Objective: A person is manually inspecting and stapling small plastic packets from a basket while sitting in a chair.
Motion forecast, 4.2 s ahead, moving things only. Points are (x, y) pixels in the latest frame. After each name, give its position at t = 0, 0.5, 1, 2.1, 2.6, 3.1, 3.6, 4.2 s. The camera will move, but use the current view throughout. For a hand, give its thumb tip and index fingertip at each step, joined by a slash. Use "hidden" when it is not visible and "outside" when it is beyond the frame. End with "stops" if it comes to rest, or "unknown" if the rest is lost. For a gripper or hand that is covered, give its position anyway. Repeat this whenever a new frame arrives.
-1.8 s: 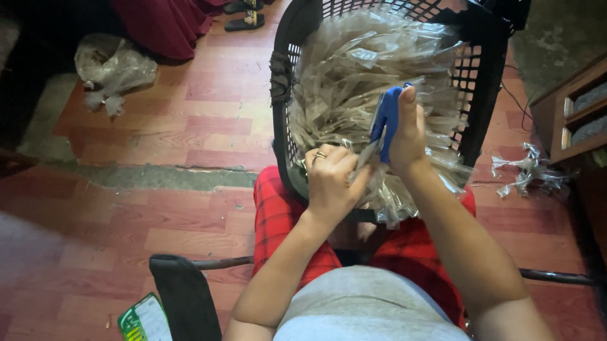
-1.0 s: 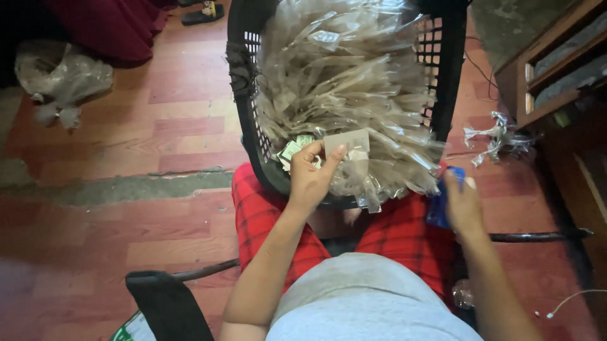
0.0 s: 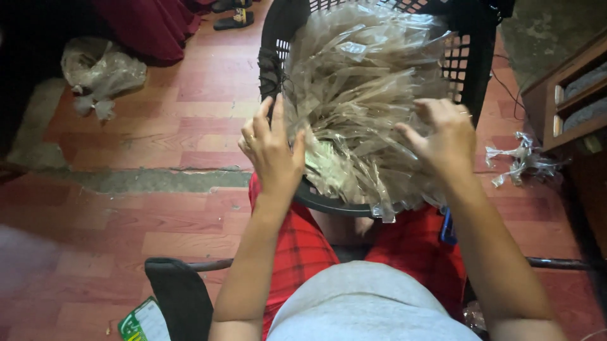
bunch of clear plastic packets: hidden (389, 105) (382, 161) (362, 149) (392, 149) (363, 163) (375, 168) (362, 148)
left hand: (303, 134)/(286, 103) (357, 100)/(359, 97) (387, 116)/(385, 106) (361, 141)/(365, 141) (392, 155)/(391, 155) (356, 143)/(362, 144) (366, 142)/(378, 147) (359, 135)/(365, 136)
right hand: (403, 129)/(415, 107) (416, 108)/(421, 102) (388, 117)/(392, 122) (415, 128)/(442, 99) (401, 139)/(405, 130) (370, 146)/(377, 133) (376, 132)/(380, 133) (403, 127)/(401, 111)

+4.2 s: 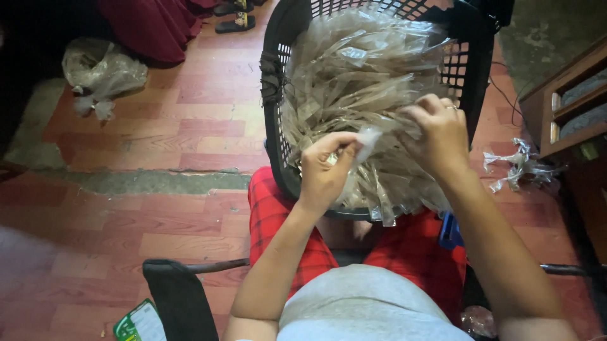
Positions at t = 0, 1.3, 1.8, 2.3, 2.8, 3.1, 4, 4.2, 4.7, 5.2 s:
bunch of clear plastic packets: (360, 152) (370, 167) (357, 156) (327, 169) (388, 151) (384, 160) (372, 162) (393, 156) (412, 169) (403, 174)
left hand: (358, 139)/(364, 140) (368, 145)/(370, 145) (352, 143)/(351, 137) (309, 129)/(317, 132) (386, 159)/(387, 155) (375, 154)/(381, 153) (370, 142)/(370, 143) (326, 123)/(334, 120) (312, 123)/(316, 128) (314, 133)/(316, 135)
right hand: (402, 131)/(399, 115) (367, 133)/(371, 132) (432, 118)/(436, 91) (408, 141)/(414, 121) (388, 134)/(401, 130) (408, 109)/(414, 111) (375, 130)/(376, 130) (407, 121)/(405, 124) (430, 119)/(430, 126) (407, 131)/(408, 135)

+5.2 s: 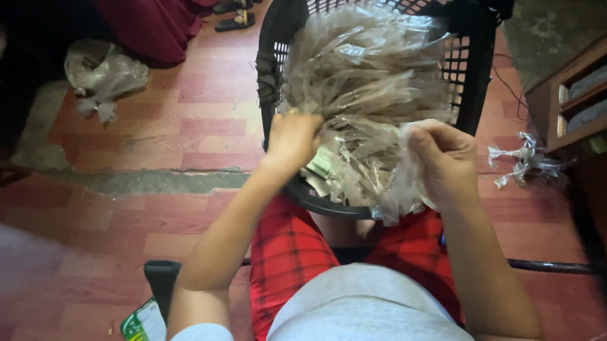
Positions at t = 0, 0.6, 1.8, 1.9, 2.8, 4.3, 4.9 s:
blue stapler: (443, 239) (443, 239) (443, 239) (443, 239) (450, 135) (458, 221) (446, 220)
cardboard strip with stapled packets: (332, 156) (366, 142) (375, 161) (374, 158) (399, 171) (315, 152) (315, 152)
bunch of clear plastic packets: (404, 175) (390, 177) (372, 192) (372, 192) (397, 199) hidden hidden
left hand: (315, 133)/(318, 135) (348, 134)/(354, 114) (367, 153)/(341, 173) (363, 151)/(339, 171) (394, 171)/(388, 178) (347, 129)/(331, 98) (310, 167)/(309, 156)
right hand: (408, 132)/(410, 136) (390, 127)/(390, 123) (440, 176)/(487, 139) (454, 200)/(521, 164) (460, 117)/(426, 121) (450, 201)/(477, 195) (453, 220)/(468, 187)

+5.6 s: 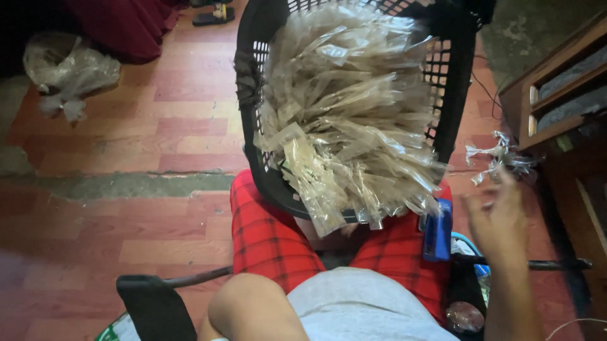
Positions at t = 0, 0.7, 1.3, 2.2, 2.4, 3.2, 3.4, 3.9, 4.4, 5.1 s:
bunch of clear plastic packets: hidden (372, 90) (378, 117) (373, 164) (377, 166) (359, 160) (367, 164) (380, 173) (373, 170) (317, 143)
left hand: (365, 150)/(370, 152) (356, 108)/(357, 87) (378, 101)/(383, 97) (370, 140)/(373, 139) (374, 144)/(376, 146) (359, 138)/(361, 137) (373, 151)/(375, 147) (382, 154)/(385, 150) (378, 145)/(382, 144) (321, 124)/(322, 121)
right hand: (466, 193)/(498, 165) (378, 99)/(385, 93) (444, 93)/(443, 90) (374, 131)/(386, 111) (382, 126)/(384, 125) (401, 144)/(400, 138) (405, 131)/(403, 133) (405, 118)/(409, 116) (372, 133)/(377, 133) (373, 147)/(375, 119)

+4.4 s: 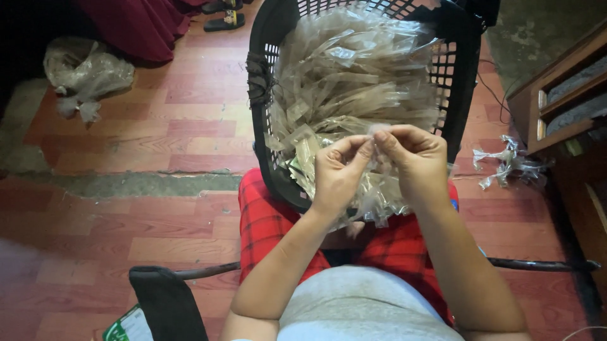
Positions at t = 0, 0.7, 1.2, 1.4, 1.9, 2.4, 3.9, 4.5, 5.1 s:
bunch of clear plastic packets: (375, 166) (320, 138) (354, 141) (344, 129) (355, 136) (365, 141) (361, 147) (368, 158) (391, 165)
left hand: (380, 141)/(383, 139) (325, 120)/(326, 117) (351, 131)/(353, 130) (345, 120)/(348, 119) (355, 126)/(358, 123) (363, 138)/(365, 136) (364, 130)/(370, 129) (369, 130)/(370, 129) (396, 160)/(395, 164)
right hand: (374, 130)/(379, 130) (376, 145)/(377, 118) (381, 115)/(382, 114) (366, 140)/(366, 125) (372, 132)/(369, 115) (382, 116)/(381, 109) (427, 84)/(418, 79) (367, 124)/(370, 122) (394, 105)/(389, 105)

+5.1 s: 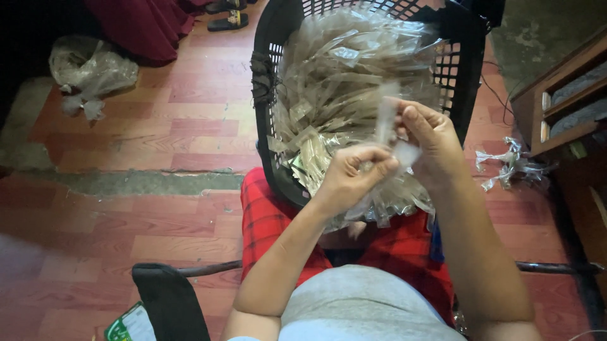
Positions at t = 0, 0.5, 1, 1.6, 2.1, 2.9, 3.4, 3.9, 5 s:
blue stapler: (435, 241) (435, 241) (435, 241) (435, 241) (435, 241) (435, 241) (443, 233) (446, 230) (436, 126)
cardboard strip with stapled packets: (309, 154) (309, 154) (309, 154) (318, 163) (357, 140) (378, 135) (390, 150) (392, 153) (404, 174)
bunch of clear plastic packets: (394, 166) (366, 157) (373, 162) (414, 155) (388, 173) (374, 175) (371, 190) (373, 190) (392, 203)
left hand: (399, 160)/(398, 164) (365, 130)/(370, 132) (369, 136)/(374, 141) (293, 138)/(302, 134) (351, 120)/(350, 92) (363, 133)/(365, 105) (377, 147)/(363, 158) (382, 146)/(373, 155) (397, 159)/(392, 166)
right hand: (398, 105)/(393, 105) (365, 135)/(378, 120) (376, 122)/(377, 123) (446, 122)/(440, 125) (398, 122)/(400, 123) (366, 127)/(418, 90) (380, 143)/(393, 131) (432, 231)/(474, 200) (485, 106)/(426, 126)

